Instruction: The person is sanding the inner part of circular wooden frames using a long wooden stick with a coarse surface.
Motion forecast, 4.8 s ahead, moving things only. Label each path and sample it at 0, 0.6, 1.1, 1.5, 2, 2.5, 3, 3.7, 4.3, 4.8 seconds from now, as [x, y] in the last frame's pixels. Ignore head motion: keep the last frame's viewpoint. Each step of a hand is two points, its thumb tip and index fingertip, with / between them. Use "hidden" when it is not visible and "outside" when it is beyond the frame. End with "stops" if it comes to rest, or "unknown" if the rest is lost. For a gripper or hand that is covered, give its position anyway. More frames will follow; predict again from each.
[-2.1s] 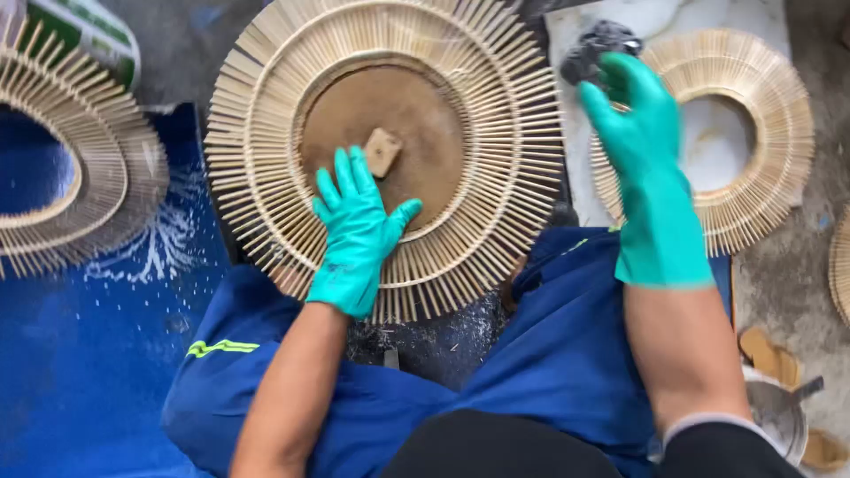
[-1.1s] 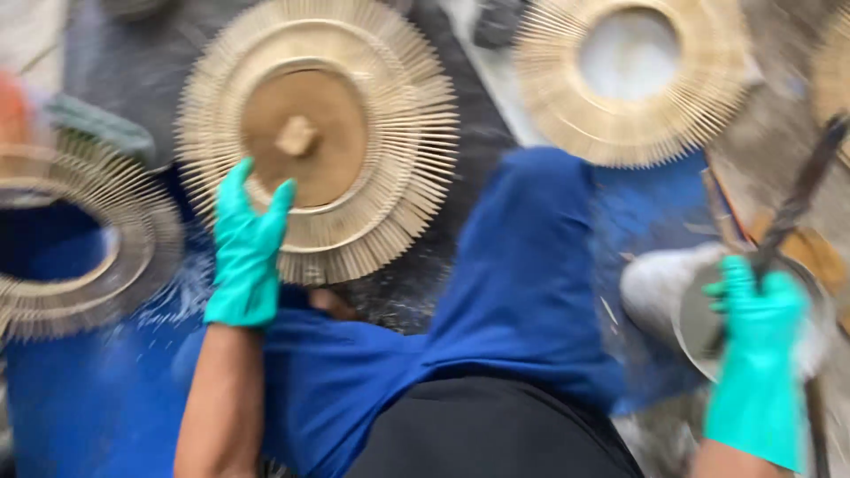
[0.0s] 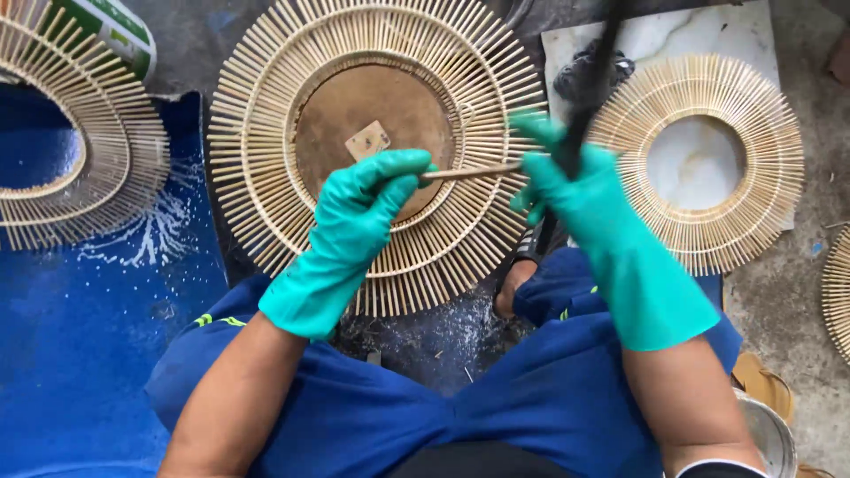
long dark metal file: [582, 119] [646, 145] [578, 134] [582, 142] [623, 181] [566, 302] [544, 302] [552, 285] [547, 300] [540, 308]
thin flat wooden stick: [518, 167] [602, 160] [560, 163] [566, 167] [602, 177] [541, 313] [525, 313] [531, 294] [531, 302] [525, 311]
left hand: [411, 181]/[419, 159] [382, 217]/[332, 152] [392, 202]/[334, 130] [391, 201]/[338, 129] [394, 198]/[335, 128] [403, 192]/[338, 118] [399, 201]/[344, 125] [395, 210]/[348, 127] [399, 205]/[351, 123] [411, 191]/[350, 119]
right hand: [529, 158]/[524, 125] [602, 153]/[606, 160] [550, 158]/[562, 166] [554, 163]/[566, 169] [634, 161]/[605, 158] [560, 276]/[550, 252] [535, 279]/[525, 258] [544, 265]/[531, 254] [537, 285]/[526, 283] [534, 288]/[520, 285]

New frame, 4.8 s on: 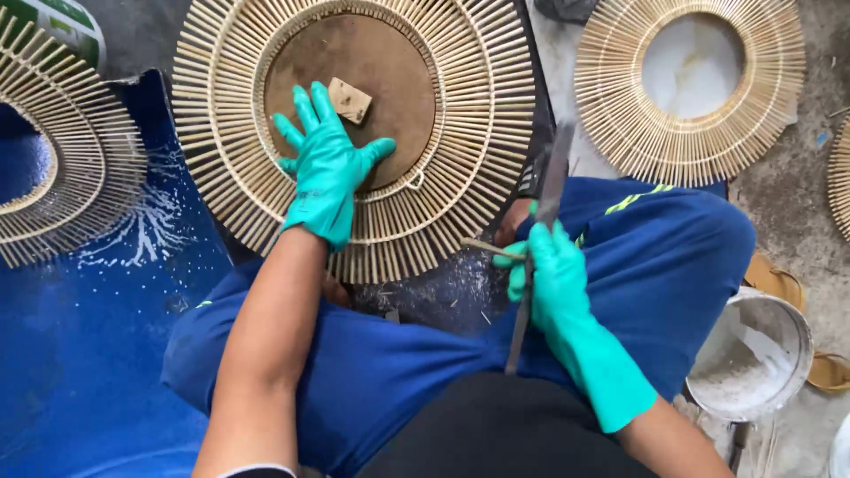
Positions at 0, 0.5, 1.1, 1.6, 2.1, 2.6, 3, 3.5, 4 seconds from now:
long dark metal file: [537, 248] [531, 239] [642, 90] [568, 70] [575, 79] [565, 86] [647, 126] [603, 138] [592, 153]
thin flat wooden stick: [525, 259] [516, 252] [575, 112] [549, 100] [560, 89] [552, 102] [513, 128] [488, 155] [485, 145]
left hand: [393, 153]/[317, 85] [386, 163]/[318, 88] [374, 163]/[308, 86] [378, 170]/[310, 90] [372, 165]/[317, 88] [369, 161]/[317, 78] [371, 154]/[307, 81] [367, 146]/[314, 78] [371, 146]/[315, 78]
right hand: [531, 234]/[517, 234] [522, 228]/[511, 227] [594, 117]/[604, 100] [539, 100]/[557, 93] [548, 86]/[566, 83] [540, 95]/[556, 91] [535, 118]/[528, 105] [509, 147]/[495, 139] [509, 139]/[494, 135]

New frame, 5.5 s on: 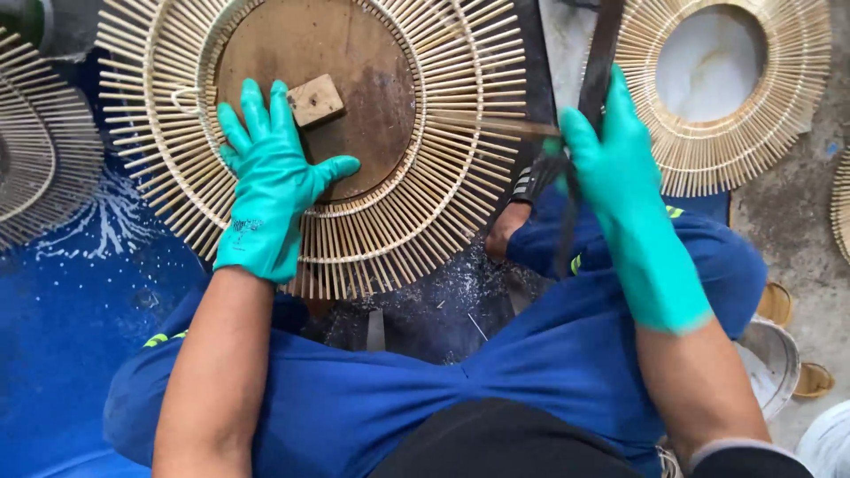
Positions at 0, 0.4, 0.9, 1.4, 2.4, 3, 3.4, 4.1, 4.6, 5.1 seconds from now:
long dark metal file: [588, 119] [538, 261] [535, 251] [541, 249] [521, 294] [513, 288] [513, 291] [705, 132] [561, 70] [571, 71]
thin flat wooden stick: [547, 130] [530, 255] [523, 256] [529, 251] [511, 286] [502, 273] [499, 275] [568, 212] [543, 96] [556, 91]
left hand: [355, 173]/[274, 82] [352, 166]/[272, 82] [353, 166]/[274, 80] [352, 171]/[278, 78] [360, 175]/[283, 91] [361, 170]/[279, 90] [363, 166]/[279, 87] [350, 172]/[275, 86] [344, 170]/[274, 80] [332, 175]/[279, 77]
right hand: [561, 119]/[595, 78] [523, 229]/[506, 210] [519, 221]/[502, 204] [518, 224]/[507, 191] [502, 258]/[489, 239] [520, 253]/[507, 240] [498, 255]/[487, 256] [585, 169]/[630, 128] [526, 97]/[550, 91] [534, 95]/[559, 92]

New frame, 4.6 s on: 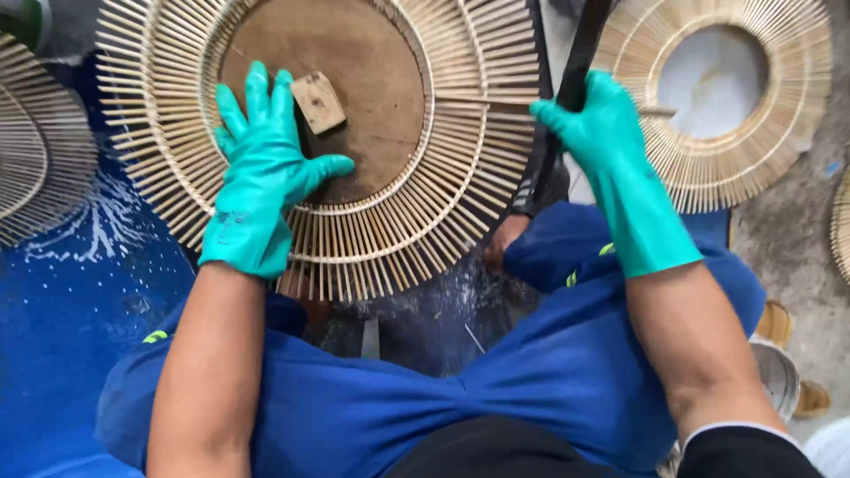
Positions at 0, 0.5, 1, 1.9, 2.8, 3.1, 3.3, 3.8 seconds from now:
large round rattan frame with brown backing board: [320, 100] [315, 105] [321, 89] [319, 95] [317, 81] [324, 71] [313, 68] [335, 77]
long dark metal file: [574, 80] [584, 81] [567, 89] [580, 261] [591, 229] [616, 249] [598, 229] [582, 269]
thin flat wooden stick: [554, 105] [568, 101] [556, 104] [462, 213] [459, 182] [466, 203] [464, 179] [448, 213]
left hand: [346, 171]/[277, 74] [333, 176]/[282, 72] [352, 143]/[295, 49] [415, 138]/[389, 94] [419, 149]/[400, 104] [417, 150]/[393, 101] [420, 152]/[397, 107] [416, 155]/[399, 89]
right hand: [536, 105]/[560, 100] [546, 104]/[571, 102] [538, 105]/[560, 95] [485, 193]/[467, 176] [476, 178]/[473, 168] [489, 188]/[482, 176] [487, 172]/[483, 161] [467, 209]/[463, 196]

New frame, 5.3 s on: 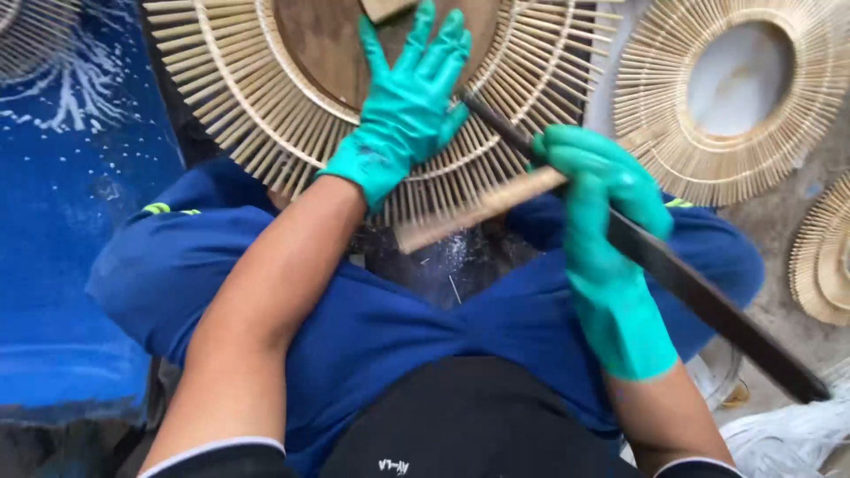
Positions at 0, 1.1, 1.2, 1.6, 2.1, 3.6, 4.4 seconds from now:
large round rattan frame with brown backing board: [385, 13] outside outside outside [379, 13] [391, 18] [387, 6]
long dark metal file: [644, 248] [744, 174] [711, 202] [659, 224] [655, 254] [706, 56] [664, 48]
thin flat wooden stick: [538, 182] [599, 148] [604, 145] [546, 153] [550, 186] [656, 84] [624, 68]
left hand: [468, 115]/[457, 52] [427, 132]/[410, 45] [433, 121]/[411, 37] [434, 121]/[426, 42] [465, 116]/[446, 42] [416, 113]/[342, 11] [423, 107]/[341, 0]
right hand: [580, 168]/[561, 153] [706, 118]/[688, 114] [636, 128]/[619, 129] [571, 145]/[560, 136] [583, 171]/[568, 153] [648, 61]/[657, 75] [626, 56]/[641, 50]

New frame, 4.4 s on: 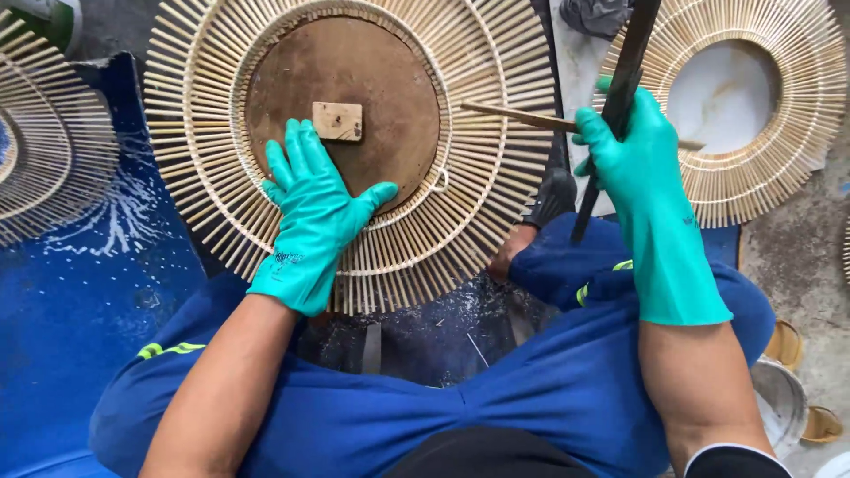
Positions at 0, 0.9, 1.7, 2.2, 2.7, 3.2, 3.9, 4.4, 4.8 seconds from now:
long dark metal file: [618, 104] [550, 298] [631, 115] [589, 136] [537, 290] [536, 293] [541, 287] [538, 279] [526, 290]
thin flat wooden stick: [582, 127] [530, 269] [599, 158] [559, 142] [515, 246] [521, 258] [528, 274] [522, 282] [515, 278]
left hand: [395, 195]/[301, 123] [385, 191]/[299, 120] [377, 196]/[307, 120] [388, 192]/[311, 120] [388, 179]/[312, 115] stops
right hand: [578, 119]/[596, 106] [535, 264]/[514, 250] [583, 146]/[608, 145] [569, 141]/[592, 113] [527, 255]/[519, 232] [523, 258]/[513, 229] [531, 251]/[526, 222] [525, 248]/[526, 214] [527, 251]/[522, 248]

